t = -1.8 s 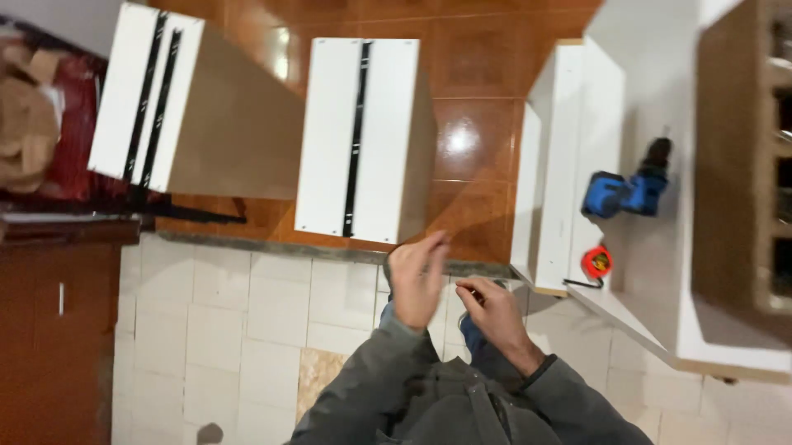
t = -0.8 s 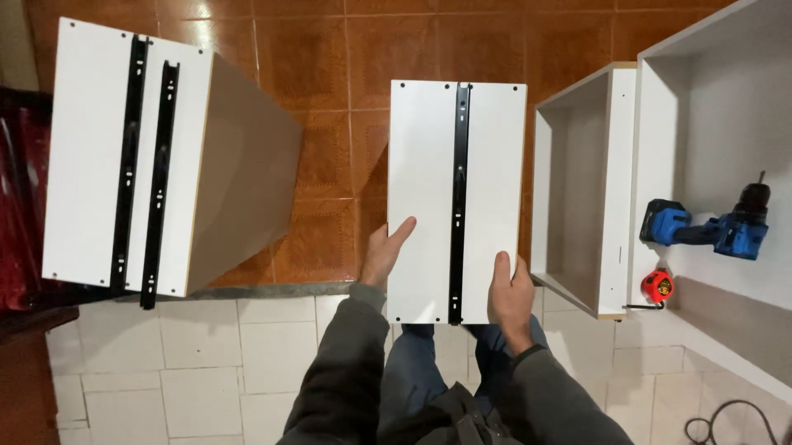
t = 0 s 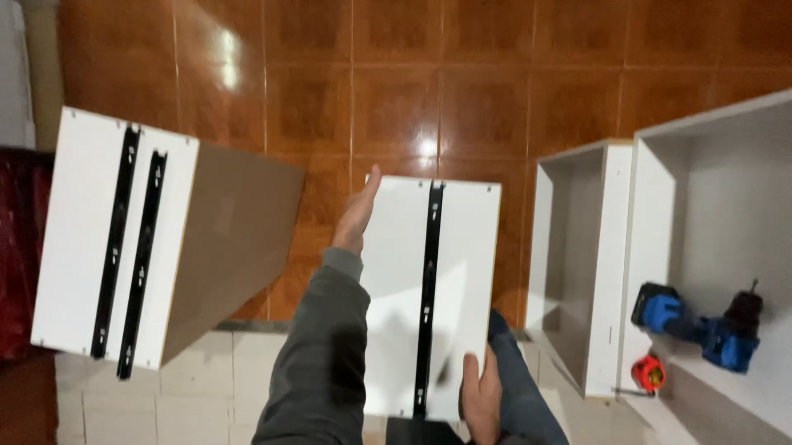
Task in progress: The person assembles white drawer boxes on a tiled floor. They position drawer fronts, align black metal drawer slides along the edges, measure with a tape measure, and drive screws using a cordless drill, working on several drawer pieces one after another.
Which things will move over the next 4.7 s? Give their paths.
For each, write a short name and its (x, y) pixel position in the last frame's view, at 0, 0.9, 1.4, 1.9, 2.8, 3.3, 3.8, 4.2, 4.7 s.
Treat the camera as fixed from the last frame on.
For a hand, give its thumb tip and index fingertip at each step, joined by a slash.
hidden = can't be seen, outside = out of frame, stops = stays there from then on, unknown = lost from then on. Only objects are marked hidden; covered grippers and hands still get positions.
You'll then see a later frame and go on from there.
white drawer box with joined side panels: (429, 299) (421, 296) (411, 336) (403, 366) (428, 372) (396, 430) (417, 404) (449, 362) (419, 427)
left hand: (377, 172)/(382, 186) (378, 220)/(384, 224) (355, 352)/(372, 360) (357, 371)/(365, 380) (408, 425)/(405, 433) outside (434, 425)/outside (496, 357)/(493, 345) (466, 436)/(460, 413)
right hand: (472, 354)/(477, 339) (473, 317)/(458, 316) (478, 361)/(469, 341) (451, 340)/(460, 323) (591, 356)/(558, 352) (471, 418)/(507, 383) outside (417, 442)/(416, 421) outside/(428, 394)

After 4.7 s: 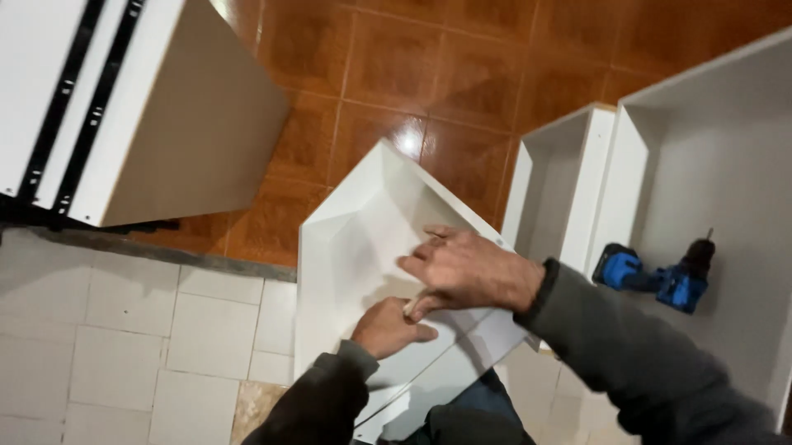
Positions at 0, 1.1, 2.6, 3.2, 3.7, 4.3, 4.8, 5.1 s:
white drawer box with joined side panels: (396, 290) (400, 231) (386, 206) (400, 194) (412, 192) (380, 199) stops
black metal drawer slide: (99, 101) (99, 101) (99, 101) (99, 101) (160, 86) (319, 141) (385, 178) (383, 188)
left hand: (433, 330)/(427, 316) (428, 298)/(386, 293) (333, 237)/(317, 210) (202, 209)/(194, 194) (146, 178)/(134, 173) (315, 222)/(312, 211) (375, 253)/(358, 240) (380, 256)/(371, 215)
right hand: (412, 318)/(409, 263) (461, 185)/(485, 196) (433, 257)/(435, 265) (432, 259)/(455, 262) (445, 269)/(469, 271) (330, 312)/(356, 289) (348, 318)/(356, 297) (357, 321)/(355, 301)

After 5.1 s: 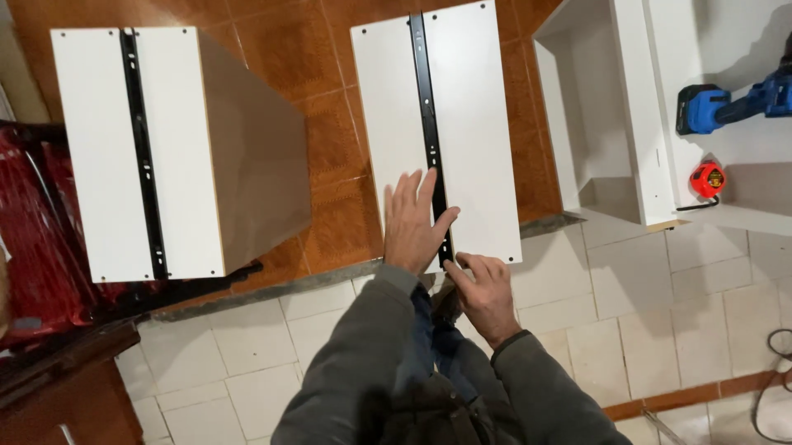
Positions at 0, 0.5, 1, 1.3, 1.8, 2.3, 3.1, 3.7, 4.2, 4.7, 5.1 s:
white drawer box with joined side panels: (436, 138) (436, 138) (436, 138) (436, 138) (436, 138) (436, 138) (435, 174) (441, 171) (444, 173) (446, 170) (442, 156)
left hand: (453, 210)/(427, 175) (454, 213)/(435, 177) (447, 213)/(422, 173) (433, 207)/(420, 179) (432, 208)/(425, 184) (432, 208)/(425, 183) (380, 228)/(376, 210) (383, 226)/(375, 209) (405, 227)/(367, 199) (416, 232)/(369, 197) (426, 251)/(426, 225)
right hand: (457, 280)/(448, 261) (457, 277)/(446, 264) (452, 274)/(447, 261) (449, 270)/(449, 264) (447, 266)/(443, 260) (444, 264)/(449, 261) (471, 264)/(479, 252) (466, 272)/(498, 235) (468, 262)/(508, 224) (463, 260)/(500, 222) (461, 260)/(499, 221)

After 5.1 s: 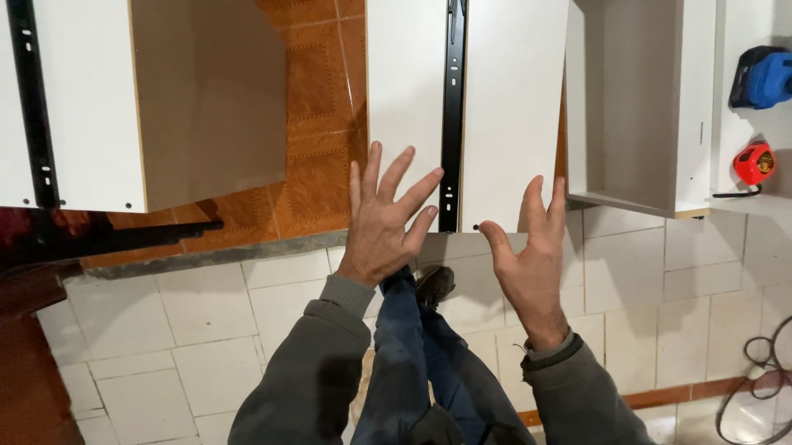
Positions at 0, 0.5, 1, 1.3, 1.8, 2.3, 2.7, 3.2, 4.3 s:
black metal drawer slide: (454, 72) (454, 69) (454, 67) (454, 67) (458, 56) (453, 56) (457, 55) (457, 58) (456, 62)
left hand: (435, 212)/(438, 176) (443, 217)/(440, 178) (443, 214)/(438, 171) (435, 209)/(427, 162) (409, 193)/(392, 150) (451, 238)/(452, 209) (445, 236)/(453, 217) stops
right hand: (481, 227)/(537, 177) (451, 240)/(536, 176) (450, 237)/(534, 174) (451, 235)/(534, 173) (457, 233)/(531, 173) (465, 244)/(531, 187) (467, 244)/(529, 191) (464, 239)/(462, 221) (463, 240)/(462, 225)

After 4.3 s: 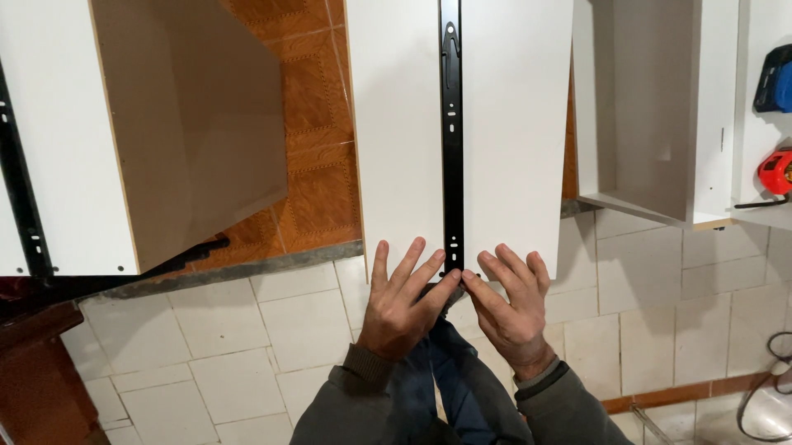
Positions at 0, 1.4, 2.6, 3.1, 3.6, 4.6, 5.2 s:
black metal drawer slide: (452, 116) (449, 117) (453, 92) stops
blue and black cordless drill: (775, 82) (775, 82) (775, 82) (775, 82) (744, 118) (609, 257) (592, 258)
silver screwdriver bit: hidden hidden hidden outside outside (561, 184) (613, 110)
right hand: (466, 284)/(464, 274) (464, 281)/(462, 272) (499, 301)/(510, 283) (729, 198)/(758, 189) outside (596, 275)/(587, 263) (590, 267)/(589, 259)

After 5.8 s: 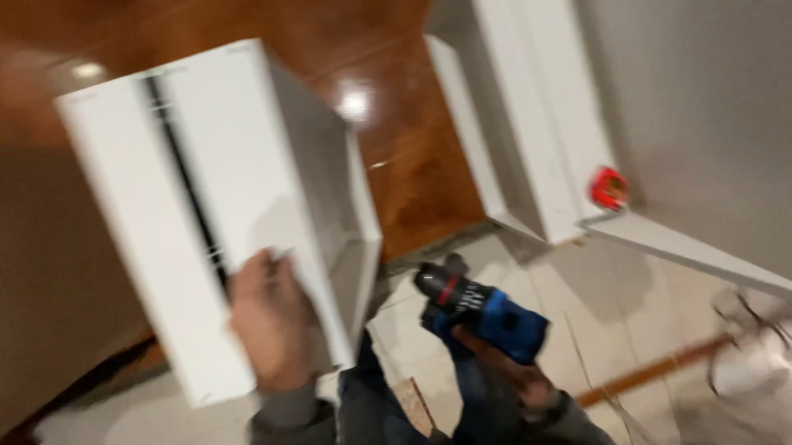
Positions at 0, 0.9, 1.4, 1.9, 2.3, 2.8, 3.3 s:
blue and black cordless drill: (485, 316) (570, 312) (611, 310) (546, 326) (494, 339) (462, 349) (451, 370)
silver screwdriver bit: (280, 256) (247, 280) stops
thin metal drill bit: hidden hidden (569, 158) (531, 259) (397, 399) outside outside
left hand: (287, 262)/(268, 254) (533, 181)/(543, 173) (541, 174)/(543, 165) (475, 238)/(495, 235) (393, 305)/(418, 307) (331, 340)/(356, 340) (329, 344)/(354, 345)

